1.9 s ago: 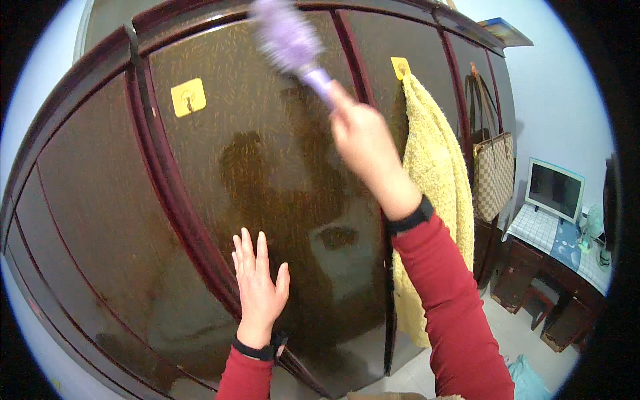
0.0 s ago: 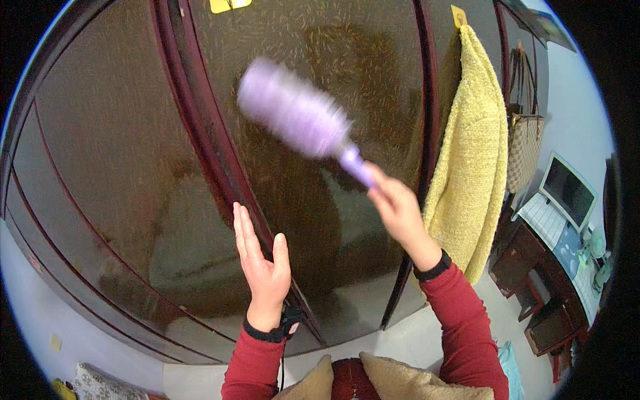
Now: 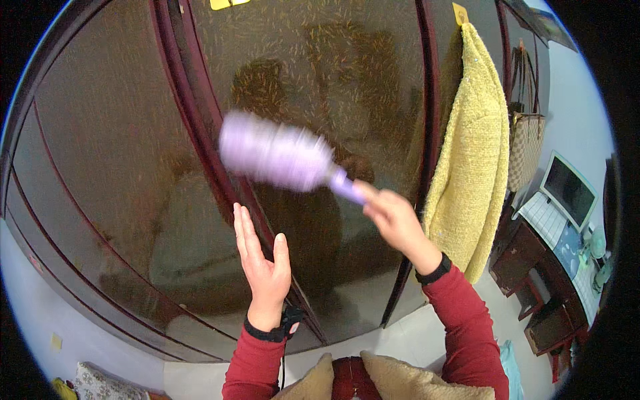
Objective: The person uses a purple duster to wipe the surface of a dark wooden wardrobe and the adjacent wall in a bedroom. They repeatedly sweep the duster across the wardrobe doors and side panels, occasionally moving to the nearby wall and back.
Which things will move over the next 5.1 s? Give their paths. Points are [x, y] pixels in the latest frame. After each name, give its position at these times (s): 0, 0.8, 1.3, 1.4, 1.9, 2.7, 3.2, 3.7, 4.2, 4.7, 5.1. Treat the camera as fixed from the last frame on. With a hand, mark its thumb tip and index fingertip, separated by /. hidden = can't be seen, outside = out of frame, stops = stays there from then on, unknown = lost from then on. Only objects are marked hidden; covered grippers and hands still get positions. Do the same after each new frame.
purple fluffy duster: [290, 160] [322, 244] [373, 191] [408, 179] [353, 225] [365, 301] [313, 276] [368, 240] [373, 304] [373, 287] [336, 266]
left hand: [278, 237]/[241, 208] [299, 244]/[273, 213] [310, 251]/[289, 221] [315, 253]/[296, 222] [319, 259]/[307, 230] [319, 278]/[320, 264] [291, 283]/[289, 275] [309, 307]/[307, 302] [305, 305]/[304, 296] [305, 303]/[305, 294] [301, 296]/[302, 290]
right hand: [370, 207]/[364, 187] [386, 253]/[379, 236] [387, 253]/[387, 239] [390, 250]/[391, 236] [373, 273]/[377, 259] [336, 319]/[332, 324] [358, 287]/[360, 281] [401, 272]/[400, 264] [404, 308]/[407, 305] [349, 320]/[348, 323] [314, 307]/[311, 311]

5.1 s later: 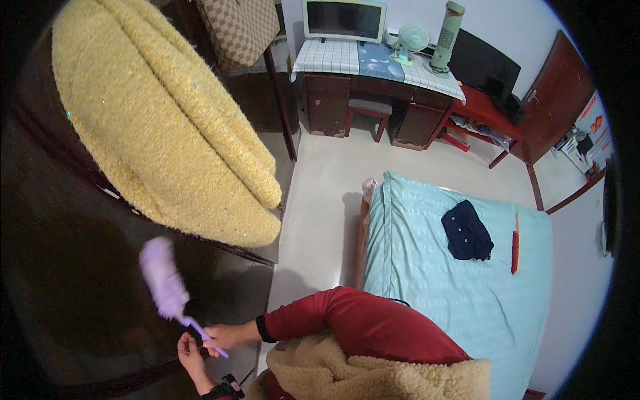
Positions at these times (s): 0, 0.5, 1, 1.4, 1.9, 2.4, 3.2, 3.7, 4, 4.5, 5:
purple fluffy duster: [172, 296] [187, 320] [194, 321] [252, 262] [243, 276] [248, 257] [243, 284] [238, 311] [179, 377] [227, 364] [80, 366]
left hand: [189, 337]/[185, 332] [205, 328]/[201, 327] [225, 336]/[223, 334] [232, 338]/[226, 335] [225, 337]/[221, 333] [228, 338]/[223, 334] [222, 344]/[214, 340] [202, 376]/[195, 378] [206, 399]/outside outside outside
right hand: [200, 343]/[204, 345] [219, 285]/[210, 278] [223, 276]/[216, 274] [259, 253]/[261, 253] [255, 250]/[254, 250] [266, 238]/[262, 235] [260, 260]/[262, 259] [251, 284]/[253, 283] [205, 338]/[201, 334] [238, 353]/[236, 348] [152, 389]/[146, 384]

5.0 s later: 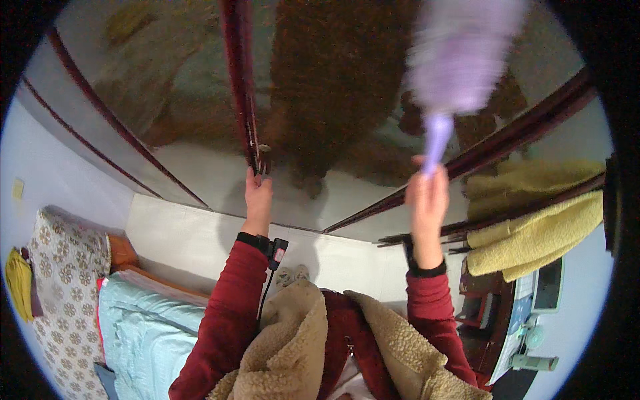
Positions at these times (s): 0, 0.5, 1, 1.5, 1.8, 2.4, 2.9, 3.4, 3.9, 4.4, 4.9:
purple fluffy duster: [455, 75] [540, 74] [526, 43] outside outside hidden hidden outside [226, 178] [166, 111] [230, 113]
left hand: [266, 179]/[251, 169] [266, 133]/[239, 110] [339, 87]/[311, 25] [407, 39]/outside outside unknown
right hand: [419, 177]/[417, 165] [480, 175]/[497, 149] [483, 166]/[494, 138] [480, 151]/[491, 115] [516, 121]/[530, 83] unknown

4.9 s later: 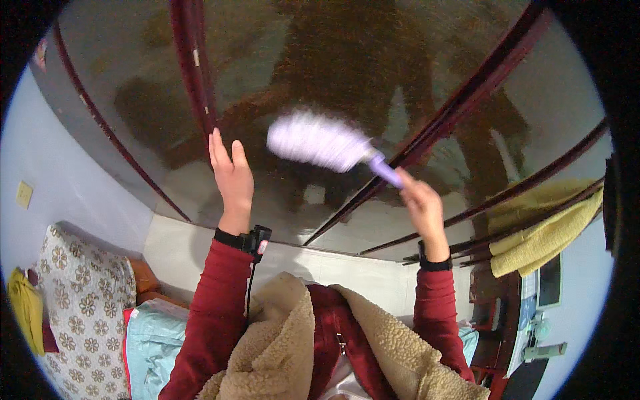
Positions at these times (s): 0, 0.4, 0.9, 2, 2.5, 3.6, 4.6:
purple fluffy duster: [333, 147] [339, 158] hidden [481, 129] [475, 151] [560, 150] [563, 199]
left hand: [234, 142]/[216, 130] [297, 134]/[277, 99] [407, 142]/[415, 101] [413, 156]/[396, 113] [422, 166]/[408, 128] [525, 189]/[539, 165] [541, 196]/[552, 172]
right hand: [403, 196]/[398, 177] [407, 205]/[405, 182] [548, 111]/[556, 94] [466, 204]/[477, 189] [461, 216]/[468, 202] [536, 205]/[546, 193] [533, 221]/[541, 215]

